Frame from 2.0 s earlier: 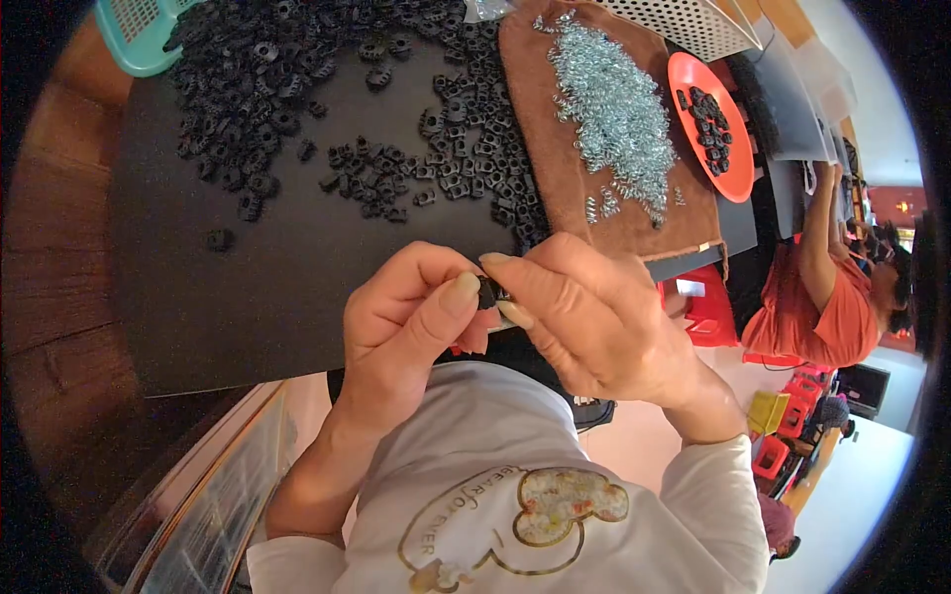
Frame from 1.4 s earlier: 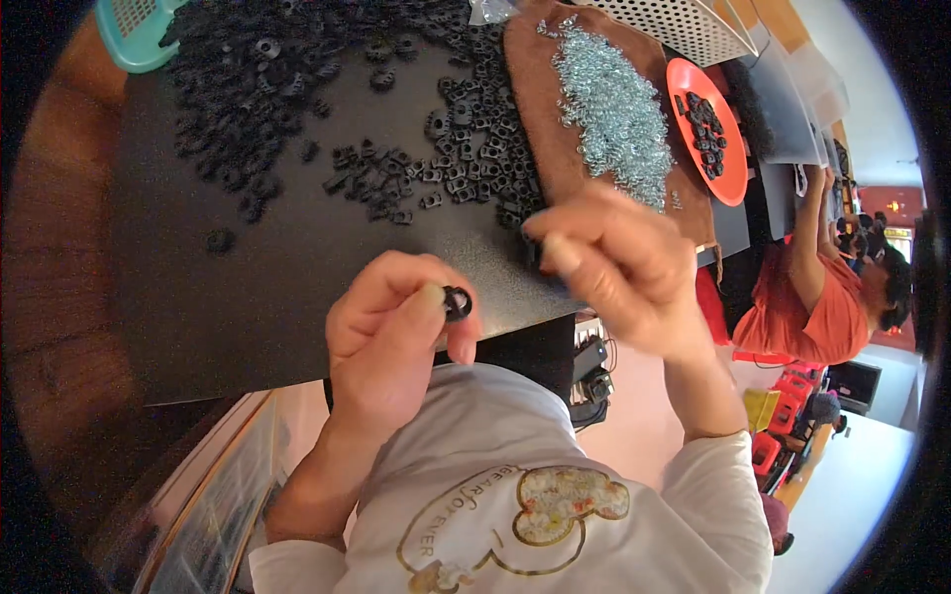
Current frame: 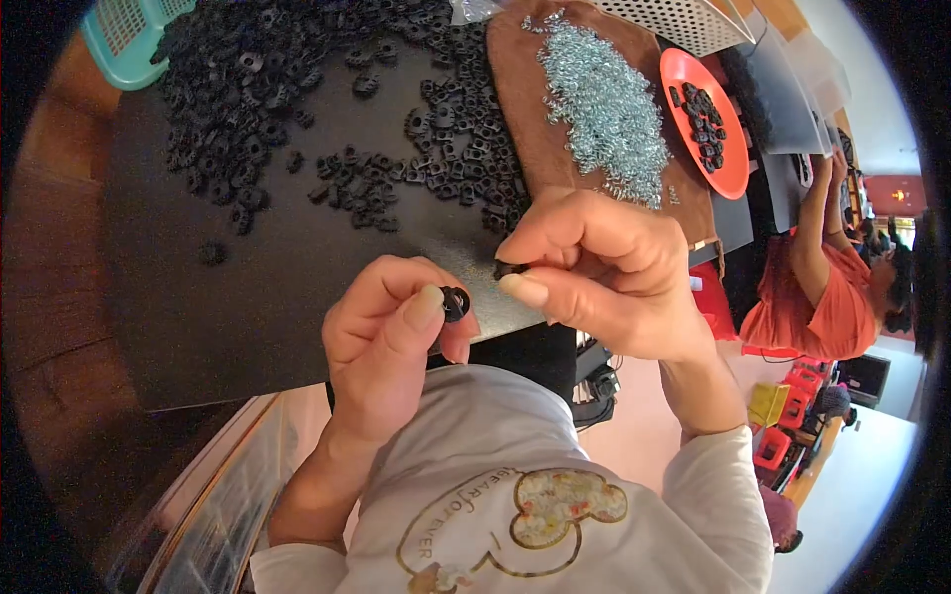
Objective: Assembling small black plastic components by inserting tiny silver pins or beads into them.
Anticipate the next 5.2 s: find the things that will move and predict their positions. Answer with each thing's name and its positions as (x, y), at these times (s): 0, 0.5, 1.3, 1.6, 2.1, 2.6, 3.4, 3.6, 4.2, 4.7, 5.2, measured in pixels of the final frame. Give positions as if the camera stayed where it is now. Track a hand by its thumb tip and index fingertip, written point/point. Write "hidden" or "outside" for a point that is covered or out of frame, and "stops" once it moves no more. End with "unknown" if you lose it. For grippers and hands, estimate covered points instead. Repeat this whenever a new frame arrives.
black plastic cord-lock housing: (453, 303) (474, 305) (486, 311) (492, 315) (495, 317) (481, 282) (499, 306) (497, 309) (669, 186) hidden hidden
small black plastic plunger insert: (508, 270) (499, 299) (506, 308) (511, 309) (510, 312) (497, 273) (500, 287) hidden hidden hidden hidden
black plastic cord-lock housing: (364, 86) (364, 86) (364, 86) (364, 86) (364, 86) (364, 86) (364, 86) (364, 86) (364, 86) (364, 86) (382, 113)
left hand: (422, 293)/(451, 298) (446, 296)/(469, 297) (470, 306)/(480, 306) (476, 310)/(486, 314) (480, 310)/(483, 317) (461, 283)/(477, 285) (481, 310)/(504, 309) (480, 312)/(496, 307) (494, 320)/(511, 323) (500, 314)/(511, 332) (499, 303)/(512, 325)
right hand: (516, 293)/(514, 272) (517, 316)/(514, 301) (527, 318)/(534, 313) (525, 335)/(528, 310) (517, 328)/(503, 276) (509, 288)/(500, 283) (503, 320)/(514, 272) (503, 320)/(506, 278) (644, 206)/(666, 169) (627, 147)/(629, 145) (379, 101)/(369, 84)

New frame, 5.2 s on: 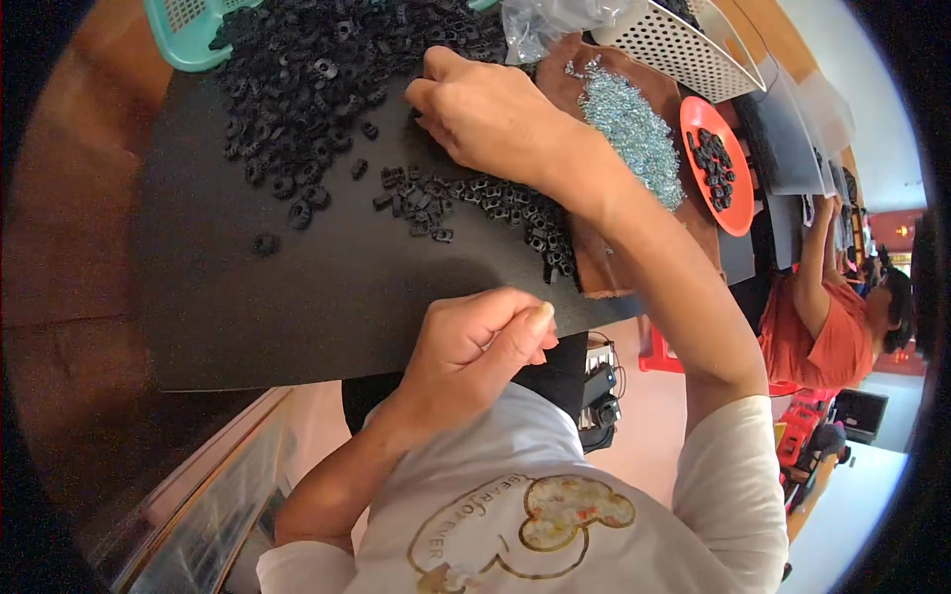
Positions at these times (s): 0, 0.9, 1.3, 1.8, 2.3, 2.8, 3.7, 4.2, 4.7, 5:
black plastic cord-lock housing: (458, 142) (498, 209) (540, 277) (517, 289) (515, 311) (524, 318) (507, 294) (496, 286) (497, 292) (483, 299)
tiny silver spring: hidden hidden hidden hidden hidden hidden (605, 272) (513, 279) (497, 292) (488, 300)
left hand: (542, 311)/(547, 334) (493, 287)/(520, 300) (487, 274)/(518, 282) (490, 286)/(514, 275) (500, 303)/(519, 303) (510, 312)/(521, 314) (487, 285)/(509, 291) (468, 278)/(498, 277) (467, 283)/(494, 280) (456, 293)/(486, 293)
right hand: (439, 124)/(431, 107) (519, 225)/(497, 158) (541, 290)/(541, 218) (535, 313)/(541, 262) (586, 322)/(590, 297) (642, 266)/(639, 249) (620, 278)/(627, 272) (529, 282)/(520, 274) (548, 324)/(533, 286) (646, 517)/(623, 505)

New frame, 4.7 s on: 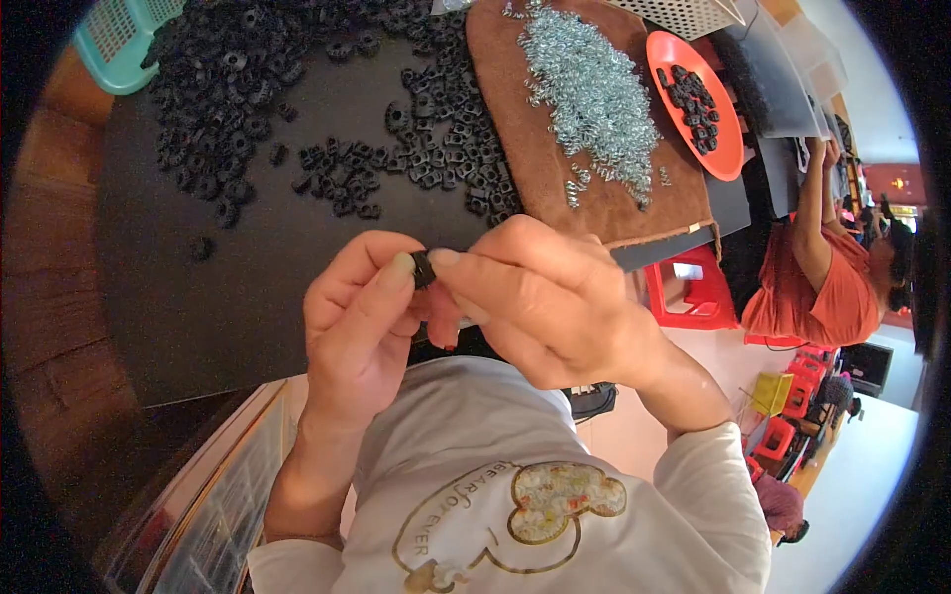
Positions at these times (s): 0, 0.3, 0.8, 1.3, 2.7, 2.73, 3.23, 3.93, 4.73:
black plastic cord-lock housing: (421, 269) (406, 278) (391, 283) hidden (417, 278) (417, 278) (436, 273) (457, 288) (458, 299)
tiny silver spring: (421, 269) (412, 278) (398, 282) hidden (422, 278) (423, 278) (443, 273) hidden hidden
small black plastic plunger insert: hidden hidden hidden (467, 203) (427, 229) (436, 227) (480, 236) (480, 279) (479, 291)
left hand: (387, 261)/(422, 254) (374, 275)/(411, 271) (359, 280)/(401, 273) unknown
right hand: (487, 300)/(458, 258) (594, 552)/(566, 533) (548, 399)/(544, 384) (499, 225)/(505, 212) (456, 250)/(450, 223) (458, 249)/(451, 222) (491, 249)/(490, 234) (498, 285)/(503, 276) (501, 295)/(500, 285)

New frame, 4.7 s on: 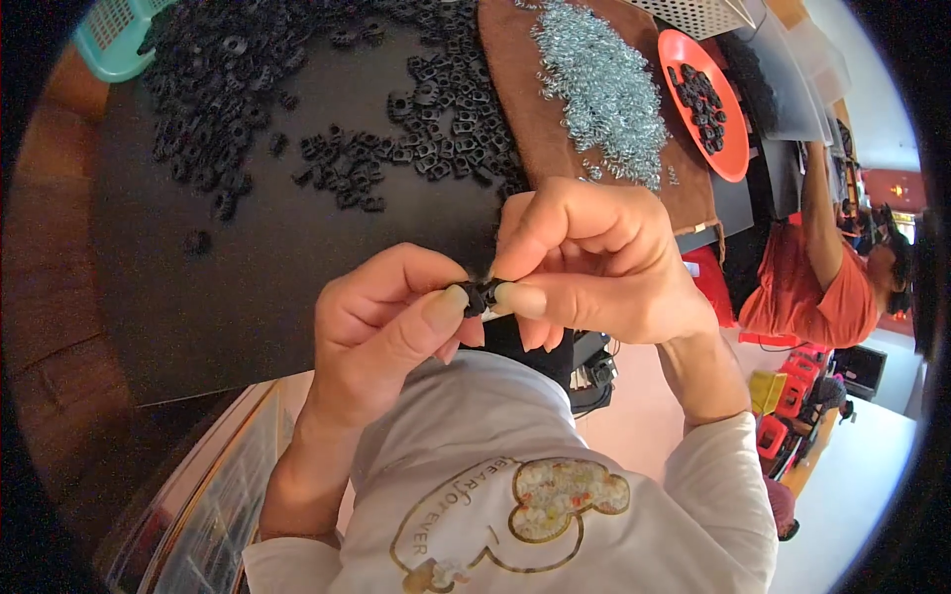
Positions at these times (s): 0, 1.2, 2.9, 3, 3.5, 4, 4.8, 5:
black plastic cord-lock housing: (470, 298) (472, 295) (472, 292) (473, 288) (479, 279) (486, 303) hidden hidden
left hand: (445, 296)/(467, 293) (459, 296)/(468, 294) (460, 294)/(470, 294) (459, 290)/(471, 287) (468, 284)/(488, 289) (461, 292)/(487, 291) (488, 304)/(509, 315) (603, 452)/(599, 441)
right hand: (516, 296)/(515, 286) (509, 300)/(514, 298) (509, 302)/(516, 305) (512, 288)/(522, 293) (506, 300)/(506, 266) (495, 317)/(505, 271) (706, 120)/(708, 105) (594, 235)/(564, 220)

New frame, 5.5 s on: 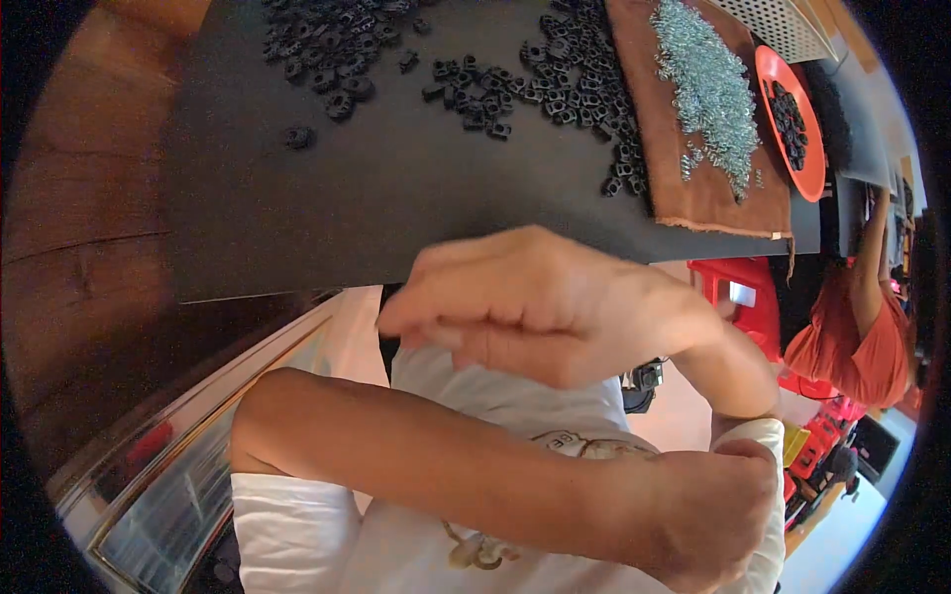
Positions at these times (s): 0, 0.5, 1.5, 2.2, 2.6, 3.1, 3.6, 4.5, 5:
black plastic cord-lock housing: hidden hidden hidden hidden (449, 121) (563, 194) (576, 199) (571, 206) (571, 206)
left hand: (683, 497)/(693, 484) (674, 515)/(669, 495) (583, 282)/(546, 284) (576, 275)/(549, 277) (567, 268)/(547, 273) (552, 200)/(552, 226) (567, 198)/(575, 205) stops
right hand: (451, 352)/(418, 341) (562, 236)/(509, 219) (480, 135)/(435, 99) (474, 148)/(478, 137) (482, 140)/(487, 127) (597, 233)/(587, 178) (742, 198)/(743, 184) (714, 197)/(710, 174) (730, 180)/(730, 170)

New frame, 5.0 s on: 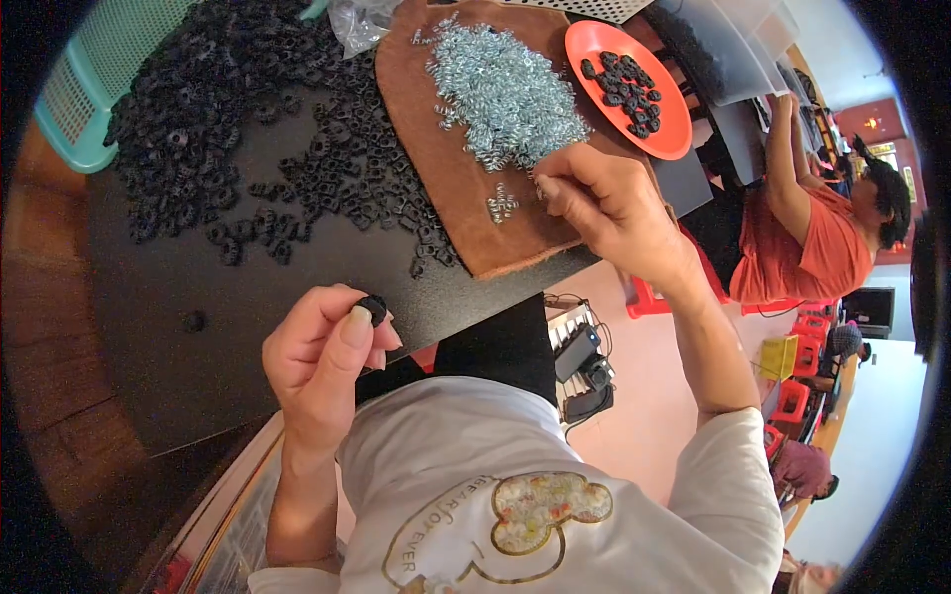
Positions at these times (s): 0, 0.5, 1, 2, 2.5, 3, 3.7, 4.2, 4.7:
black plastic cord-lock housing: (370, 309) (371, 307) (369, 309) (364, 305) (363, 307) (359, 302) (296, 332) (339, 319) (334, 323)
tiny silver spring: hidden hidden hidden (396, 290) (368, 302) (337, 315) (300, 330) (344, 317) (339, 321)
small black plastic plunger insert: hidden hidden hidden hidden hidden hidden (414, 260) (393, 275) (366, 296)
left hand: (355, 314)/(375, 309) (357, 316)/(375, 308) (356, 315)/(373, 312) (346, 308)/(376, 303) (340, 313)/(375, 304) (335, 306)/(368, 299) (275, 339)/(305, 324) (314, 322)/(343, 318) (309, 327)/(342, 321)
right hand: (553, 193)/(551, 181) (550, 195)/(548, 182) (535, 219)/(528, 195) (400, 262)/(437, 275) (371, 273)/(404, 294) (377, 330)/(359, 282) (458, 276)/(435, 254) (390, 315)/(387, 294) (386, 304)/(378, 293)

